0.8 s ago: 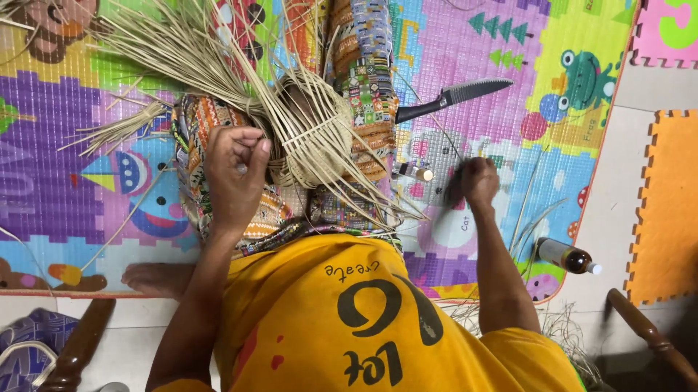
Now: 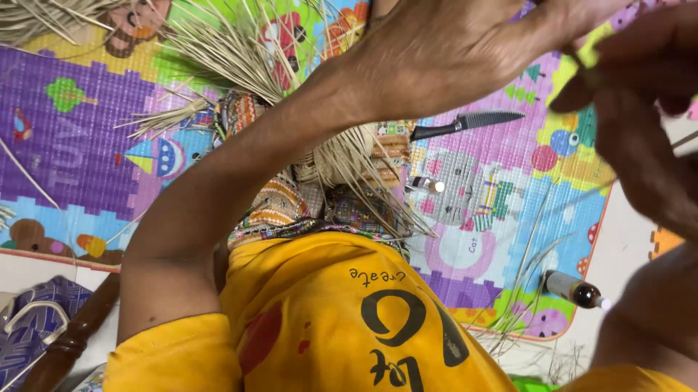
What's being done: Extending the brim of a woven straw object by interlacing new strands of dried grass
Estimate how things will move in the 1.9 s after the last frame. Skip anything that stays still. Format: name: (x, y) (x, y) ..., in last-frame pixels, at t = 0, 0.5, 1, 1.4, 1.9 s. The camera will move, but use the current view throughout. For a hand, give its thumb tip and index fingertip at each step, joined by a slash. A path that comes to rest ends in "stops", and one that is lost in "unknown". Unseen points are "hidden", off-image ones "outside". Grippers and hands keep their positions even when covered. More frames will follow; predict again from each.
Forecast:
single long strand of dried grass: (578, 63) outside (476, 26) outside outside
left hand: (586, 7)/(556, 17) outside (183, 2)/(194, 9) outside outside
right hand: (623, 85)/(615, 39) outside outside outside outside

